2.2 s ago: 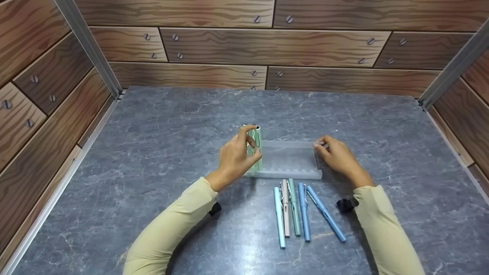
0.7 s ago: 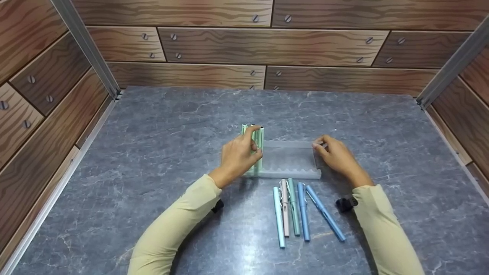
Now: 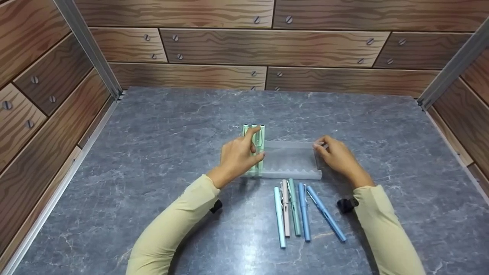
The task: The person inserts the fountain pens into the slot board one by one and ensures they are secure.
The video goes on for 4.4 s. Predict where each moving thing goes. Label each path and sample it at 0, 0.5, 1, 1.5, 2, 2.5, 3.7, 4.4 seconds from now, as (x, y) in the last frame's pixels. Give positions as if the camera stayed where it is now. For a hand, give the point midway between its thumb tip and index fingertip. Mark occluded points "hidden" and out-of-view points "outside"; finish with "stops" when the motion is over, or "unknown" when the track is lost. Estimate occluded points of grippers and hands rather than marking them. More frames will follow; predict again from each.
left hand: (269, 144) (274, 153) (283, 169) (288, 184) (289, 195) (288, 200) stops

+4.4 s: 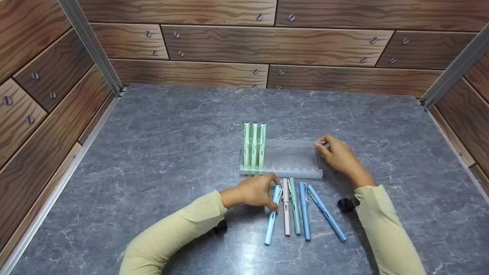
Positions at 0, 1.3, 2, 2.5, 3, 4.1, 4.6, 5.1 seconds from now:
light blue fountain pen: (273, 215) (275, 181) (271, 160) (270, 155) stops
left hand: (285, 199) (285, 168) (279, 151) (278, 146) (277, 141) (279, 144) stops

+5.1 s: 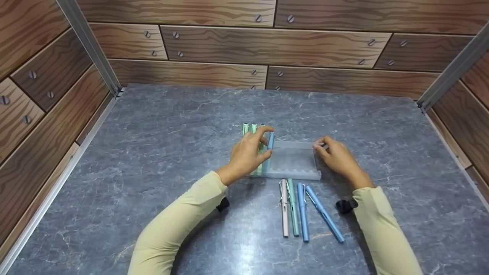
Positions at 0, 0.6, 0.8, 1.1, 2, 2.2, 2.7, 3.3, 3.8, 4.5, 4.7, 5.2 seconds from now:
left hand: (280, 144) (280, 142) (280, 141) (280, 140) (284, 154) (287, 162) (288, 178) (288, 190) stops

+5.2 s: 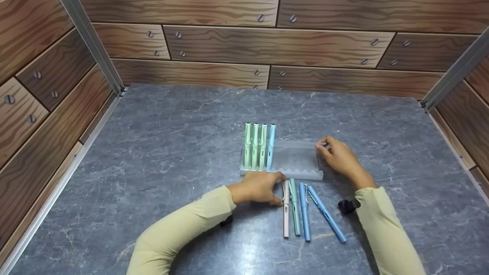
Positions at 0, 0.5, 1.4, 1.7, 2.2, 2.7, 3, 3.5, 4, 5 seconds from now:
pale pink fountain pen: (286, 209) (285, 208) (279, 203) (278, 204) (279, 202) (279, 199) (279, 191) (279, 179) (278, 163) (277, 149)
left hand: (290, 193) (288, 193) (288, 189) (288, 189) (287, 188) (286, 185) (287, 176) (285, 164) (284, 150) (282, 142)

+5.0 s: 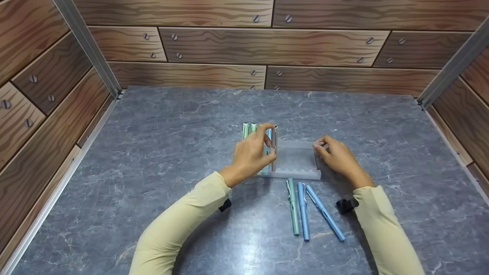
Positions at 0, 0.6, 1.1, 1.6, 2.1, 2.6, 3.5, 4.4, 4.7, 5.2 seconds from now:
left hand: (280, 142) (281, 142) (283, 145) (283, 143) (284, 141) (285, 144) (295, 182) (297, 191) stops

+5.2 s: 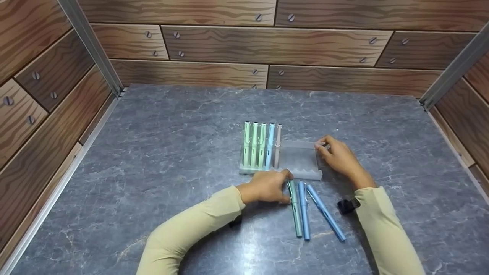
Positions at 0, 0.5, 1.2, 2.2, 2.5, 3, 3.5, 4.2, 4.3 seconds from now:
teal green fountain pen: (295, 209) (292, 207) (289, 203) (288, 190) (287, 183) (283, 172) (283, 164) (284, 158) (284, 157)
left hand: (296, 192) (296, 192) (296, 189) (294, 174) (293, 168) (291, 157) (290, 153) (292, 149) (292, 149)

